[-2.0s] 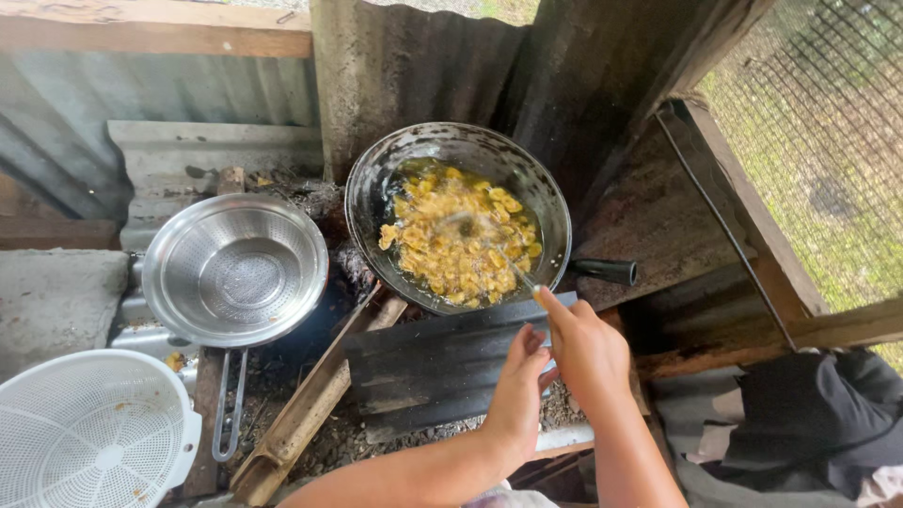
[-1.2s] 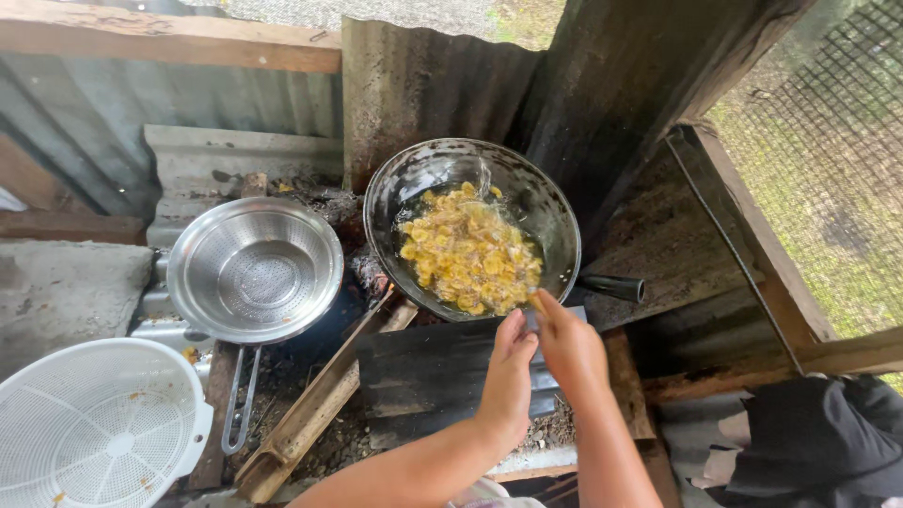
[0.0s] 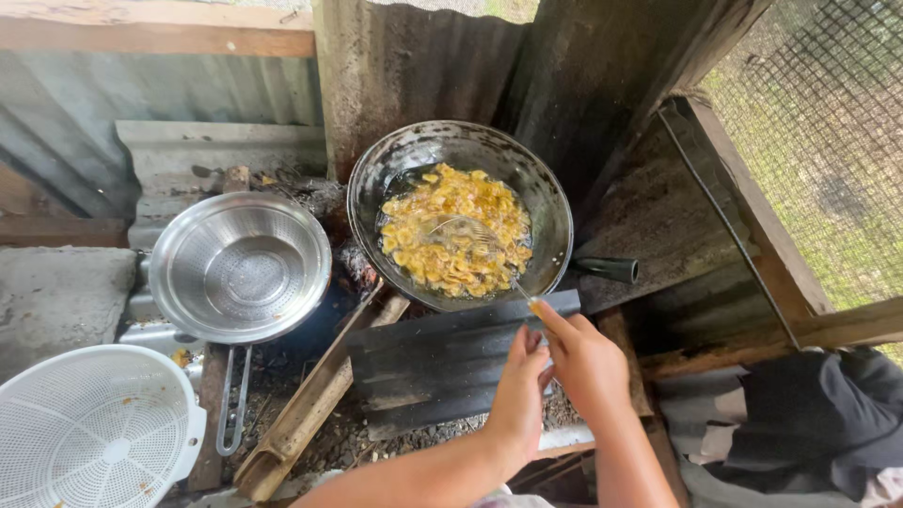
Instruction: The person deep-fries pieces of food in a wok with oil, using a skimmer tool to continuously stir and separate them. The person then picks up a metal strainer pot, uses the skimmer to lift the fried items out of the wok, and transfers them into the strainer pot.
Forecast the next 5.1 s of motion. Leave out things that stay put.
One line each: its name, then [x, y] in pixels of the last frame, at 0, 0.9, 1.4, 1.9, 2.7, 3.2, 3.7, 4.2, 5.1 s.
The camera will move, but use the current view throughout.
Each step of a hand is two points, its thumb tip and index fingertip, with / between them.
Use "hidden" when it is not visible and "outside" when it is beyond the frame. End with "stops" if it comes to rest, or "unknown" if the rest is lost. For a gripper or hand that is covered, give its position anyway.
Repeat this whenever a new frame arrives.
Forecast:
wire skimmer with yellow handle: [508, 277] [529, 236] [510, 274] [509, 293] [547, 258] [504, 236] [522, 264] [561, 235] [524, 280]
left hand: [540, 348]/[531, 321] [532, 324]/[515, 290] [535, 339]/[523, 322] [545, 355]/[544, 328] [564, 355]/[545, 322] [529, 337]/[514, 310] [554, 362]/[538, 334] [539, 353]/[526, 321] [549, 362]/[539, 338]
right hand: [552, 342]/[539, 307] [566, 284]/[570, 260] [567, 342]/[553, 305] [560, 358]/[549, 326] [578, 302]/[584, 279] [533, 277]/[533, 254] [557, 322]/[549, 290] [591, 289]/[597, 265] [590, 361]/[568, 314]

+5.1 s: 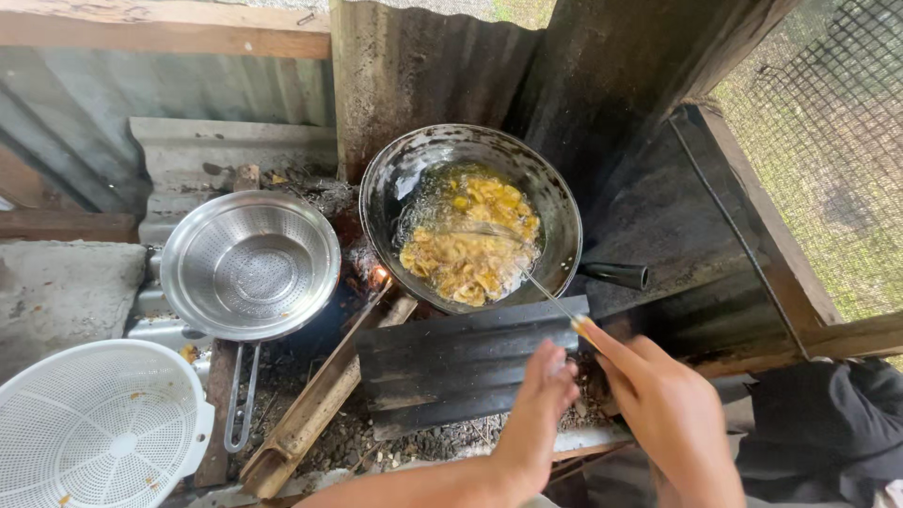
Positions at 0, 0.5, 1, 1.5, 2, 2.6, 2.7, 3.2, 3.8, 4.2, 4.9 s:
wire skimmer with yellow handle: [539, 286] [551, 324] [537, 308] [538, 275] [513, 267] [537, 307] [518, 289] [522, 241] [540, 284] [538, 290] [524, 275]
batch of yellow fried slices: [470, 240] [481, 233] [485, 239] [471, 242] [476, 240] [470, 227] [469, 230] [471, 246] [474, 225] [459, 229] [452, 236]
left hand: [561, 370]/[550, 345] [574, 391]/[569, 367] [573, 384]/[570, 364] [554, 331]/[540, 301] [543, 326]/[524, 300] [553, 354]/[538, 328] [555, 354]/[548, 323] [551, 342]/[525, 310] [551, 351]/[536, 329] [539, 364]/[528, 340] [531, 356]/[525, 330]
right hand: [603, 369]/[583, 322] [626, 406]/[607, 354] [598, 379]/[580, 341] [576, 326]/[577, 302] [550, 310]/[545, 277] [591, 389]/[578, 348] [563, 357]/[553, 319] [546, 273]/[546, 251] [579, 355]/[567, 319] [584, 369]/[576, 332] [546, 322]/[551, 301]

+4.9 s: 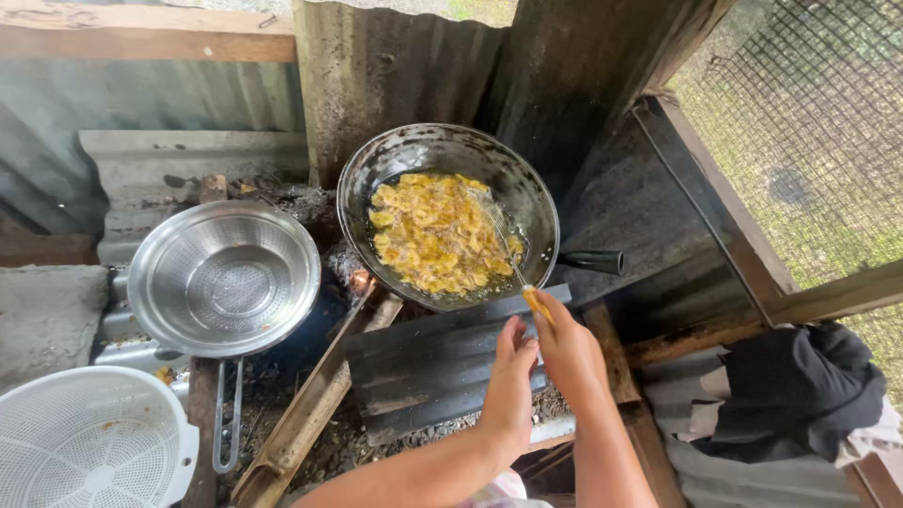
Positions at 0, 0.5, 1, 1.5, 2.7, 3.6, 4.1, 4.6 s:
wire skimmer with yellow handle: [514, 267] [482, 257] [506, 280] [555, 260] [477, 244] [509, 274] [517, 259] [492, 263]
left hand: [528, 343]/[517, 319] [516, 338]/[509, 314] [531, 362]/[530, 349] [553, 351]/[546, 334] [507, 305]/[491, 286] [540, 369]/[518, 344] [527, 344]/[508, 311] [514, 339]/[499, 313]
right hand: [539, 310]/[541, 290] [509, 300]/[509, 277] [547, 342]/[534, 307] [591, 336]/[592, 306] [507, 283]/[506, 256] [546, 346]/[536, 308] [549, 312]/[549, 288] [537, 323]/[530, 294]

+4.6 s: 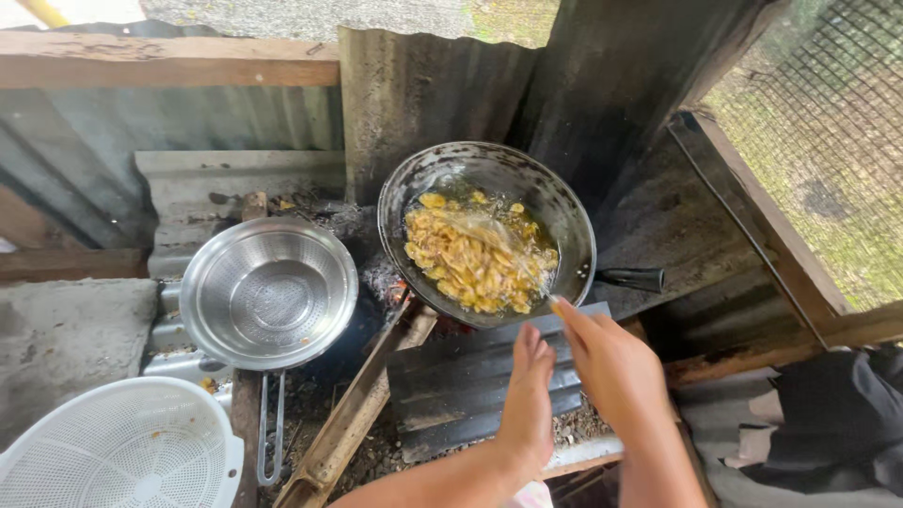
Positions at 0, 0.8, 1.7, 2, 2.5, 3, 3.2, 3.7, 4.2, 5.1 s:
wire skimmer with yellow handle: [525, 277] [525, 262] [556, 306] [549, 278] [544, 255] [537, 291] [524, 291] [540, 289] [582, 265] [537, 288]
batch of yellow fried slices: [477, 254] [468, 239] [470, 236] [467, 237] [472, 248] [470, 247] [477, 247] [473, 246] [471, 244] [468, 253]
left hand: [547, 352]/[529, 326] [539, 337]/[536, 322] [567, 367]/[563, 355] [558, 367]/[555, 347] [540, 341]/[531, 313] [549, 362]/[543, 339] [563, 374]/[562, 347] [557, 368]/[548, 349] [555, 349]/[545, 333] [554, 359]/[539, 336]
right hand: [572, 336]/[563, 307] [564, 321]/[556, 291] [613, 377]/[604, 344] [583, 329]/[580, 303] [573, 301]/[576, 282] [591, 353]/[579, 322] [559, 345]/[547, 311] [581, 355]/[574, 326] [611, 317]/[611, 295] [592, 349]/[581, 318]

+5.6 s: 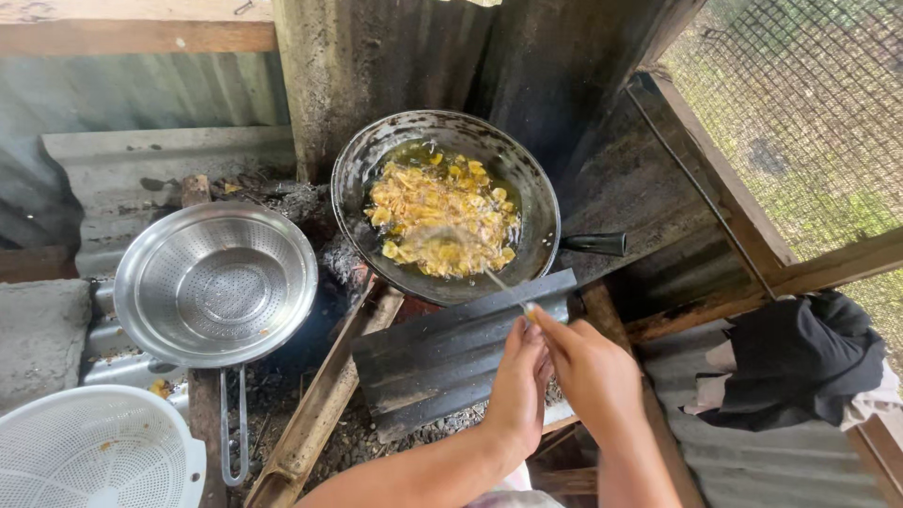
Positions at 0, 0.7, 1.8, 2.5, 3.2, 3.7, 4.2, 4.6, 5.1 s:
wire skimmer with yellow handle: [499, 284] [526, 235] [471, 285] [426, 308] [405, 340] [435, 325] [443, 318] [507, 293] [505, 281]
batch of yellow fried slices: [442, 214] [436, 234] [457, 214] [457, 214] [457, 214] [457, 214] [457, 214] [457, 214] [437, 210]
left hand: [537, 335]/[539, 314] [520, 327]/[508, 303] [476, 334]/[486, 322] [433, 373]/[433, 351] [412, 406]/[410, 389] [443, 397]/[439, 378] [445, 394]/[440, 369] [526, 373]/[505, 339] [431, 415]/[437, 390]
right hand: [551, 342]/[539, 310] [562, 281]/[563, 263] [603, 341]/[599, 329] [518, 346]/[507, 331] [525, 296]/[526, 289] [538, 296]/[540, 293] [582, 351]/[580, 346] [528, 357]/[519, 317] [534, 345]/[540, 312]

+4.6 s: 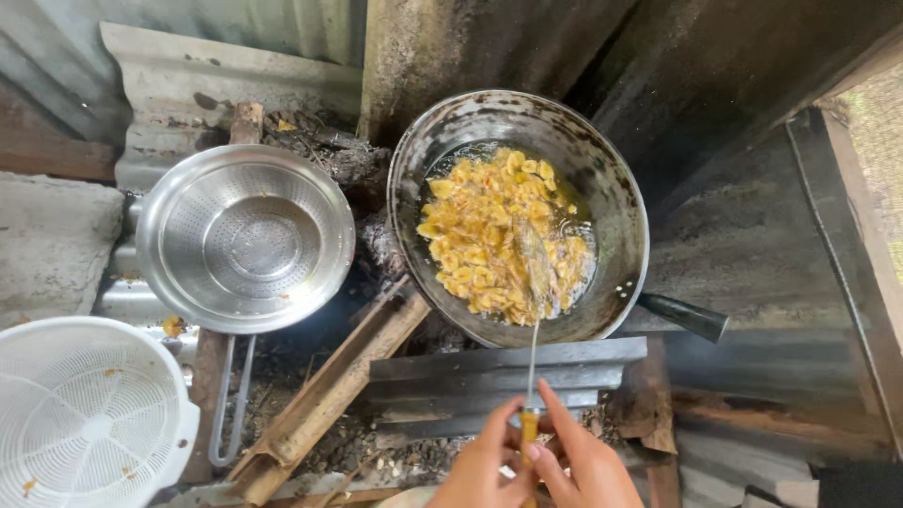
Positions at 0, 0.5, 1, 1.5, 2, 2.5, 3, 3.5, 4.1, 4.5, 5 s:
wire skimmer with yellow handle: [533, 350] [534, 334] [565, 310] [569, 315] [553, 373] [554, 352] [445, 370] [414, 390] [416, 399] [416, 394] [405, 390]
batch of yellow fried slices: [504, 234] [469, 223] [461, 225] [463, 226] [447, 238] [470, 252] [494, 255] stops
black and white cloth: [769, 500] [769, 500] [769, 500] [769, 500] [769, 500] [769, 500] [769, 500] outside [607, 369] [559, 388] [561, 439]
small dark corrugated metal sheet: [497, 385] [497, 385] [497, 385] [497, 385] [497, 385] [497, 385] [497, 385] [497, 385] [497, 385] [430, 395] [442, 414]
split bamboo firewood stick: [329, 395] [329, 395] [337, 367] [325, 365] [284, 430] stops
left hand: [534, 463]/[518, 403] [409, 477]/[422, 448] [302, 448]/[296, 385] [302, 428]/[285, 375] [297, 443]/[266, 408] [508, 496]/[520, 467] [466, 430]/[485, 410] [419, 457]/[438, 420] [410, 473]/[430, 449] [401, 476]/[421, 458] [382, 481]/[408, 449]
right hand: [542, 447]/[542, 385] [552, 433]/[569, 386] [606, 430]/[635, 378] [614, 425]/[634, 395] [622, 473]/[628, 412] [602, 437]/[607, 399] [785, 464]/[855, 444] outside [696, 381]/[694, 366] [589, 390]/[599, 340] [587, 434]/[587, 406]

